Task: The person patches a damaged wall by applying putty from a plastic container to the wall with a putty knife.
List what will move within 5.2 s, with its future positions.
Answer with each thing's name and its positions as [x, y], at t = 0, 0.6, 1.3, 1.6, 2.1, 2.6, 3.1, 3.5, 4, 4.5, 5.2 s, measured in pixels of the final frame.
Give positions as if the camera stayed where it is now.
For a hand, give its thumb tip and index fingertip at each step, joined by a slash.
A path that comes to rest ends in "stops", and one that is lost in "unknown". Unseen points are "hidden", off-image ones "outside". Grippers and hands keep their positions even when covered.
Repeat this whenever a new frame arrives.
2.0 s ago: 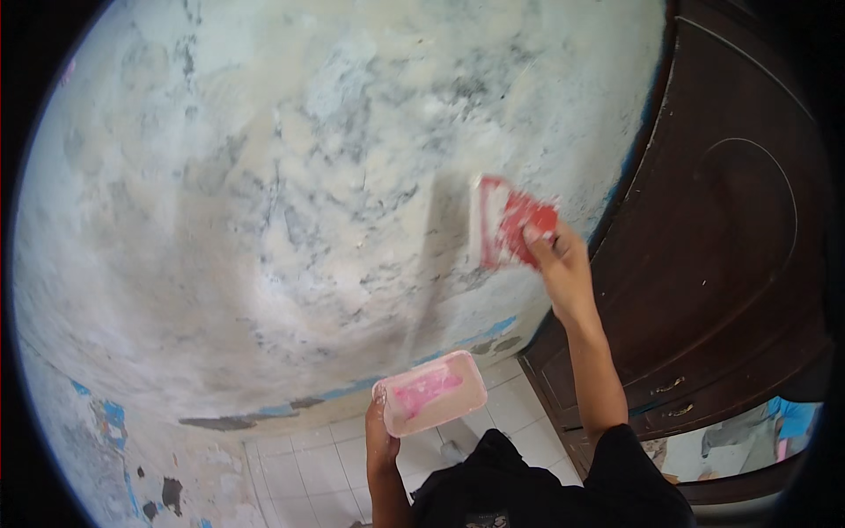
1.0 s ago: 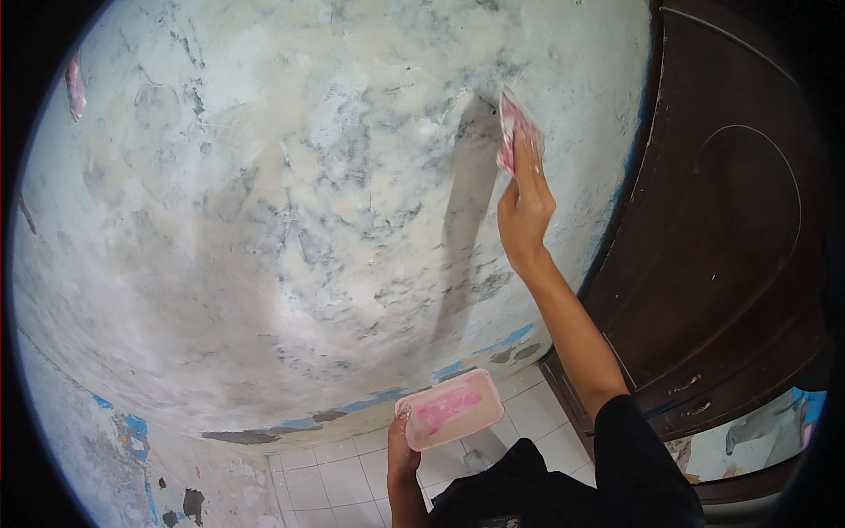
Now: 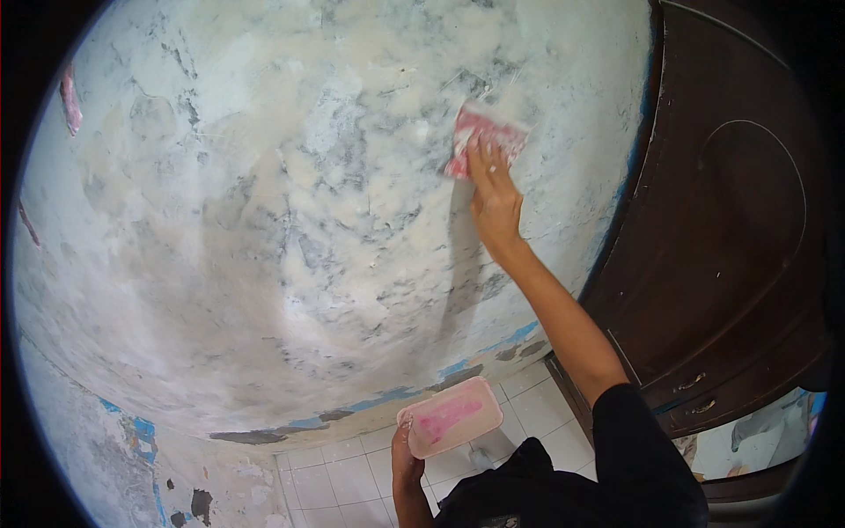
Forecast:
red plastic putty knife: [483, 143] [536, 100] [484, 142] [472, 181] [552, 117] [395, 198] [357, 145] [385, 231] [354, 132] [289, 127] [328, 132]
pink plastic putty container: [450, 417] [453, 420] [438, 420] [438, 416] [443, 415] [435, 427] [432, 426] [429, 423] [409, 439] [358, 426] [379, 424]
left hand: [407, 418]/[421, 407] [411, 420]/[425, 408] [397, 421]/[411, 411] [397, 418]/[412, 409] [400, 415]/[414, 404] [393, 429]/[405, 419] [392, 429]/[403, 418] [387, 426]/[398, 416] [368, 445]/[379, 433] [315, 418]/[332, 410] [338, 419]/[354, 412]
right hand: [487, 185]/[475, 143] [538, 147]/[548, 102] [491, 188]/[481, 147] [481, 216]/[469, 178] [553, 161]/[570, 120] [413, 237]/[390, 197] [364, 183]/[343, 151] [419, 257]/[390, 226] [355, 190]/[350, 138] [325, 172]/[274, 132] [363, 176]/[324, 131]

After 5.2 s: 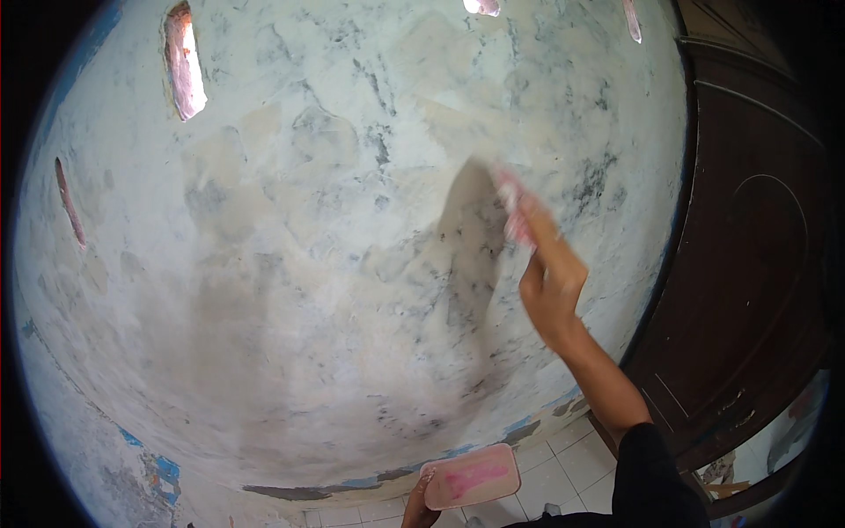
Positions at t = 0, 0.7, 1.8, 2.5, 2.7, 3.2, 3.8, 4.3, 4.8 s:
red plastic putty knife: [516, 205] [509, 161] [543, 116] [513, 148] [446, 222] [499, 275] [407, 277] [420, 169] [443, 244]
pink plastic putty container: [470, 477] [488, 469] [499, 475] [475, 478] [475, 479] [474, 484] [463, 479] [477, 478] [480, 479]
left hand: [428, 475]/[442, 468] [446, 463]/[460, 457] [456, 470]/[470, 463] [431, 476]/[446, 466] [433, 477]/[446, 469] [431, 479]/[446, 472] [419, 476]/[434, 468] [433, 474]/[448, 466] [437, 472]/[452, 465]
right hand: [536, 246]/[526, 204] [521, 188]/[508, 158] [550, 161]/[541, 112] [529, 185]/[513, 151] [462, 254]/[437, 230] [526, 304]/[499, 285] [438, 303]/[406, 286] [453, 197]/[421, 172] [460, 272]/[438, 252]

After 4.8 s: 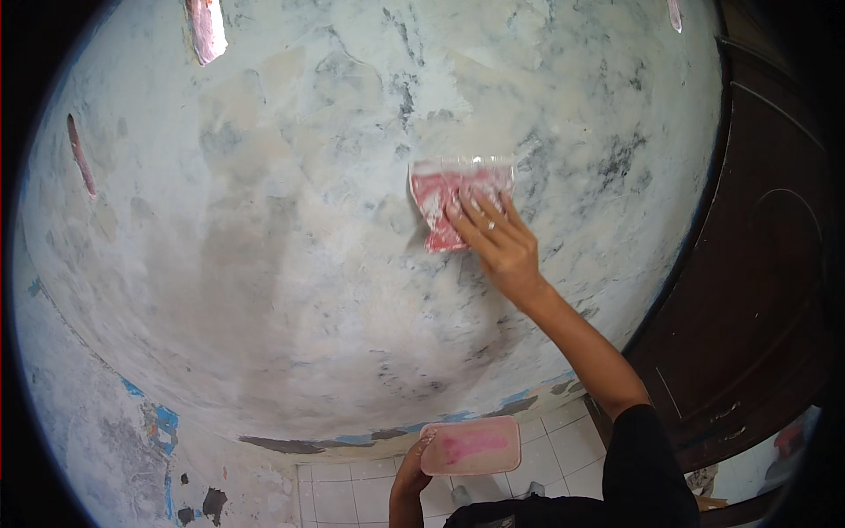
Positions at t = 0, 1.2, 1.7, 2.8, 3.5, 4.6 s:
red plastic putty knife: [458, 201] [458, 140] [496, 104] [445, 223] [444, 362] [465, 444]
pink plastic putty container: [470, 446] [474, 446] [475, 449] [465, 454] [454, 456] [474, 431]
left hand: [429, 434]/[444, 429] [433, 438]/[447, 432] [433, 440]/[447, 434] [423, 444]/[439, 439] [411, 448]/[427, 441] [427, 427]/[429, 414]
right hand: [473, 231]/[453, 208] [486, 113]/[477, 106] [530, 115]/[525, 102] [462, 265]/[451, 243] [482, 373]/[452, 361] [495, 441]/[481, 437]

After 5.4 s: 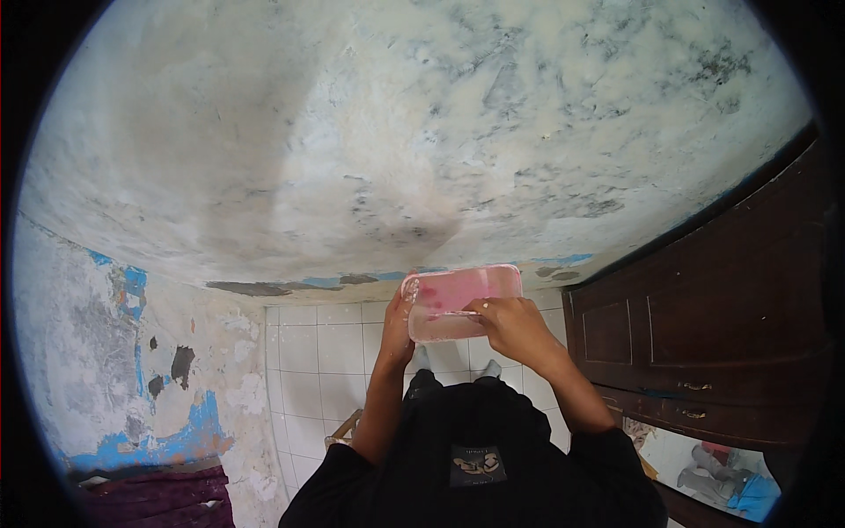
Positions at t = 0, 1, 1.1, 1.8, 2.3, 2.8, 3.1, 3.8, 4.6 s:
red plastic putty knife: [456, 314] [529, 199] [593, 105] outside hidden outside hidden hidden outside
pink plastic putty container: [462, 301] [465, 291] [461, 286] [440, 290] [437, 299] [436, 298] [440, 311] [446, 306] [443, 304]
left hand: [414, 285]/[420, 271] [412, 277]/[434, 270] [410, 274]/[430, 267] [382, 290]/[396, 273] [383, 299]/[405, 284] [384, 293]/[402, 278] [390, 310]/[407, 288] [390, 301]/[407, 286] [397, 295]/[412, 285]
right hand: [486, 321]/[471, 313] [554, 225]/[547, 207] [610, 135]/[602, 101] unknown

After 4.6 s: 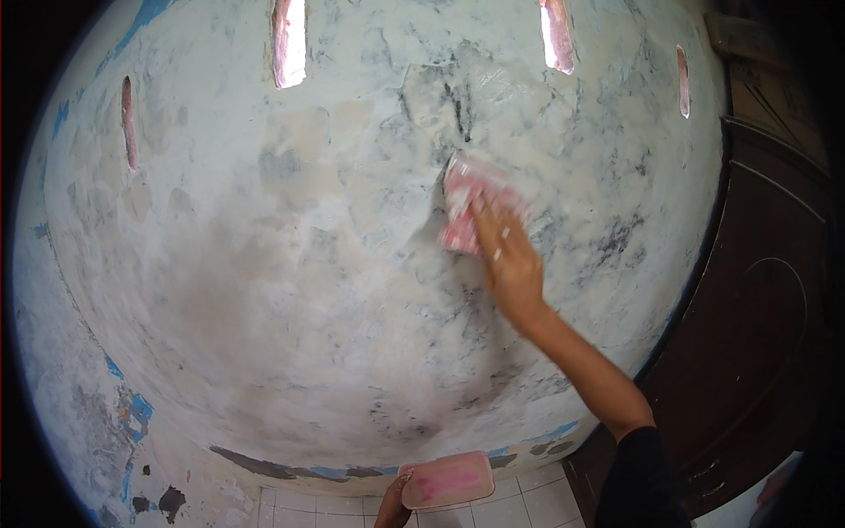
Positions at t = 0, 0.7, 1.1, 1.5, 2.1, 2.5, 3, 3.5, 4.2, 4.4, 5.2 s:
red plastic putty knife: [479, 202] [385, 290] [507, 101] [449, 289] [419, 322] [425, 205] [433, 127] [411, 243] [428, 460] [434, 470] [469, 468]
pink plastic putty container: [446, 480] [447, 478] [444, 486] [450, 487] [444, 491] [444, 488] [441, 491] [440, 492] [425, 483] [437, 481] [476, 471]
left hand: [408, 475]/[419, 468] [409, 472]/[421, 466] [407, 481]/[418, 474] [412, 479]/[425, 474] [406, 484]/[419, 479] [406, 482]/[420, 476] [404, 484]/[417, 479] [404, 484]/[417, 479] [385, 476]/[393, 467] [398, 471]/[398, 459] [438, 459]/[435, 446]
right hand: [492, 234]/[482, 197] [417, 308]/[382, 280] [534, 146]/[509, 103] [457, 308]/[441, 289] [447, 336]/[420, 319] [446, 199]/[448, 194] [459, 126]/[461, 115] [432, 271]/[416, 252] [456, 460]/[446, 455] [452, 471]/[451, 468] [493, 474]/[486, 467]

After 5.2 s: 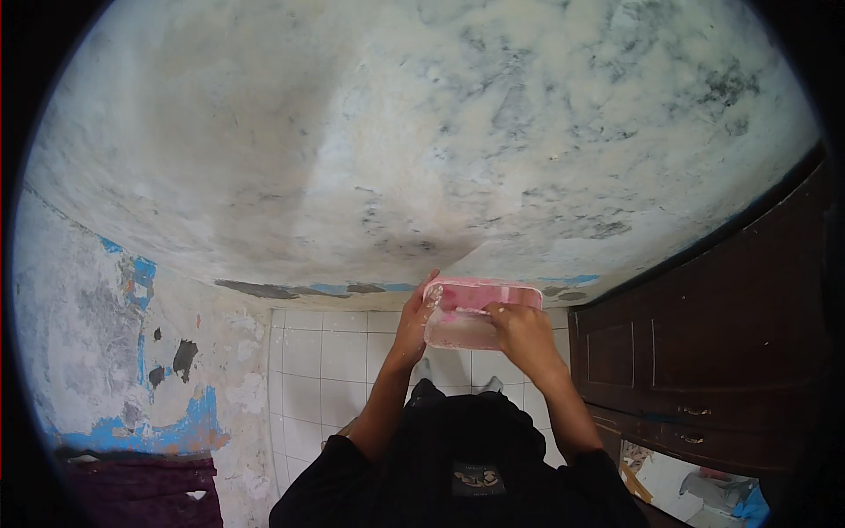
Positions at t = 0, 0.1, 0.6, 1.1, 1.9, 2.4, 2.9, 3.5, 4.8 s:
red plastic putty knife: [473, 312] [469, 322] [525, 339] [566, 350] [642, 289] [725, 173] [733, 215] [738, 155] [741, 132]
pink plastic putty container: [481, 314] [492, 315] [540, 325] [575, 340] [577, 309] [594, 298] [590, 308] [596, 329] [610, 337]
left hand: [437, 292]/[438, 272] [449, 292]/[449, 273] [501, 301]/[499, 280] [547, 312]/[544, 297] [550, 279]/[559, 278] [566, 278]/[571, 277] [562, 294]/[564, 288] [570, 325]/[570, 315] [587, 335]/[587, 324]
right hand: [501, 325]/[493, 315] [498, 331]/[491, 322] [550, 346]/[540, 337] [585, 364]/[577, 347] [650, 300]/[646, 288] [704, 197]/[729, 181] [717, 222]/[734, 210] [725, 188]/[740, 168] [729, 161]/[741, 142]

